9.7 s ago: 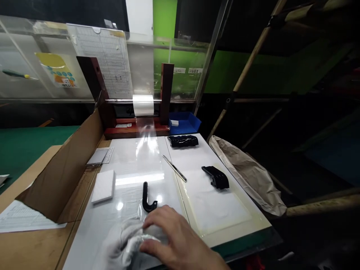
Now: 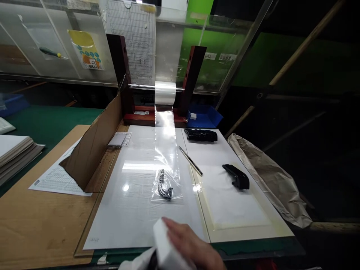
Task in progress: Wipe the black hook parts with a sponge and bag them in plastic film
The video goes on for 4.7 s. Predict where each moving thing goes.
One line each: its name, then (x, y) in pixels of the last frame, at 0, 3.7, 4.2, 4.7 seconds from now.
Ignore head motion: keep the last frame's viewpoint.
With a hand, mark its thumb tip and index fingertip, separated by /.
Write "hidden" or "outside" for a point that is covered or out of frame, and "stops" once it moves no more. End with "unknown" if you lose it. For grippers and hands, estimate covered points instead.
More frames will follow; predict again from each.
black hook part: hidden hidden (206, 226) (178, 202)

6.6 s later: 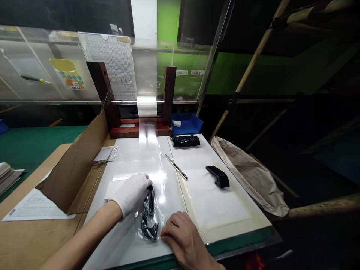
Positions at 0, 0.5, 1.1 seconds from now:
slim metal utility knife: (176, 167) (175, 164) (170, 155)
left hand: (149, 189)/(149, 191) (155, 205)/(152, 185) (142, 165)/(138, 146)
right hand: (166, 233)/(164, 238) (175, 169)/(175, 166) (167, 156)/(170, 157)

